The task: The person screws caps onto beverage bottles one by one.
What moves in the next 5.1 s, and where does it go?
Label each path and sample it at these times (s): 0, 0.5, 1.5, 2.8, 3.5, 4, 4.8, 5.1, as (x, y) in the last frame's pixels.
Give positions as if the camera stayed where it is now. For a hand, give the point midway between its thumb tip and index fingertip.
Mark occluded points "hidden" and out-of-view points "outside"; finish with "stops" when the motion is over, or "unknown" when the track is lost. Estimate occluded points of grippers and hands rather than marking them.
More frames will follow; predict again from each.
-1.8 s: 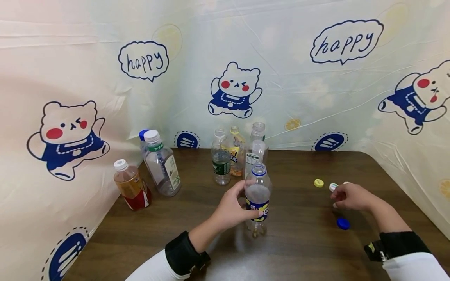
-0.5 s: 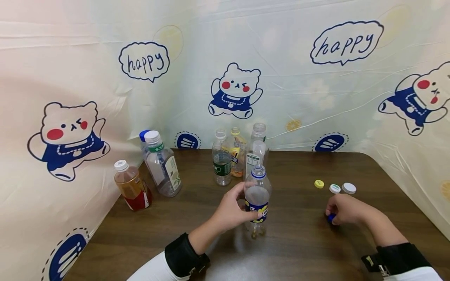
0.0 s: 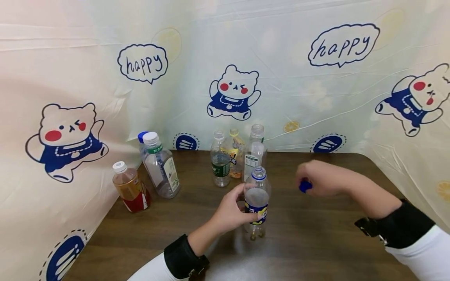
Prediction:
blue bottle cap: (305, 186) (263, 162) (261, 169) (262, 171) stops
right hand: (302, 191) (259, 169) (255, 174) (255, 173) (256, 174) stops

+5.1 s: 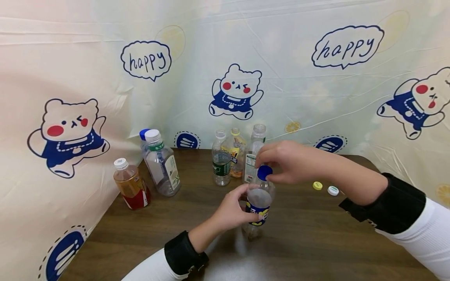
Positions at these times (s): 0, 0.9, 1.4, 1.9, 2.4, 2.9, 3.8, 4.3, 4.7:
clear bottle with blue and yellow label: (259, 205) (260, 204) (260, 203) (259, 202) (255, 201) (250, 200) (243, 202) (230, 200) (196, 189)
blue bottle cap: (265, 173) (265, 170) (265, 170) (266, 169) (260, 166) (253, 166) (244, 168) (228, 167) (189, 159)
left hand: (260, 202) (261, 200) (262, 200) (261, 199) (256, 197) (250, 197) (244, 199) (230, 196) (196, 187)
right hand: (260, 177) (260, 174) (261, 174) (261, 174) (267, 170) (275, 175) (276, 193) stops

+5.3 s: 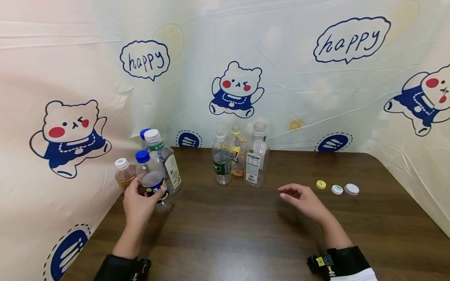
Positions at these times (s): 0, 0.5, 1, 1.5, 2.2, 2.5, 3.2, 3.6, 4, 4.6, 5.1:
blue bottle cap: (143, 156) (136, 152) stops
clear water bottle with green label: (222, 158) (222, 158) (222, 158) (222, 158) (222, 158) (221, 159) (221, 159) (220, 160) (223, 164) (228, 173) (240, 178)
left hand: (152, 182) (144, 181) (142, 180) (159, 186) (216, 158) (220, 155) (223, 155) (223, 156) (225, 161) (232, 170) (245, 176)

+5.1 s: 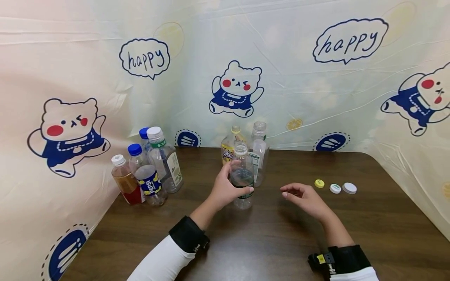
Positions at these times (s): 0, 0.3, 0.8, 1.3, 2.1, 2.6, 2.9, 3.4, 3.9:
clear water bottle with green label: (242, 176) (246, 178) (252, 179) (253, 180) (253, 182) (253, 183) (254, 184) (256, 185) (259, 186)
white cap with green logo: (335, 188) (335, 188) (334, 187) (334, 187) (332, 189) (305, 168) (283, 155) (264, 150) (264, 155)
left hand: (245, 175) (249, 176) (255, 178) (256, 178) (257, 181) (257, 182) (258, 182) (260, 183) (263, 184)
right hand: (282, 193) (284, 192) (318, 185) (336, 190) (332, 189) (300, 171) (279, 159) (259, 154) (259, 159)

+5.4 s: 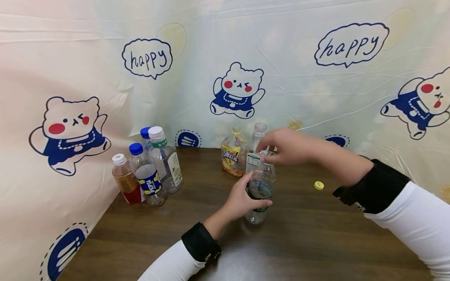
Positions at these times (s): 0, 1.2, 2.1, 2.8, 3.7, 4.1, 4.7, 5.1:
clear water bottle with green label: (260, 190) (260, 190) (257, 190) (255, 190) (249, 192) (224, 185) (197, 161) (193, 153)
white cap with green logo: (267, 155) (265, 156) (263, 158) (259, 158) (253, 161) (222, 153) (193, 133) (188, 126)
left hand: (266, 186) (265, 186) (262, 186) (259, 186) (253, 189) (228, 181) (198, 158) (192, 150)
right hand: (259, 158) (260, 159) (271, 160) (286, 177) (282, 193) (282, 195) (281, 197) (279, 200)

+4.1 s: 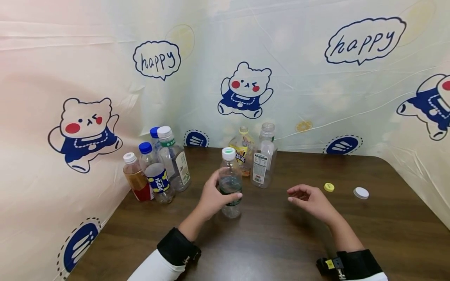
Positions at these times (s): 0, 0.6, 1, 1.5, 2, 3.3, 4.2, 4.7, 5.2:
clear water bottle with green label: (230, 184) (204, 161) (200, 153) stops
white cap with green logo: (229, 153) (200, 133) (196, 126) stops
bottle with yellow label: (243, 152) (243, 152) (243, 152) (243, 152) (243, 152) (243, 152) (241, 154) (238, 157) (238, 167)
left hand: (234, 181) (205, 157) (200, 150) (199, 150) (199, 150) (237, 147) (239, 147) (235, 150) (236, 160)

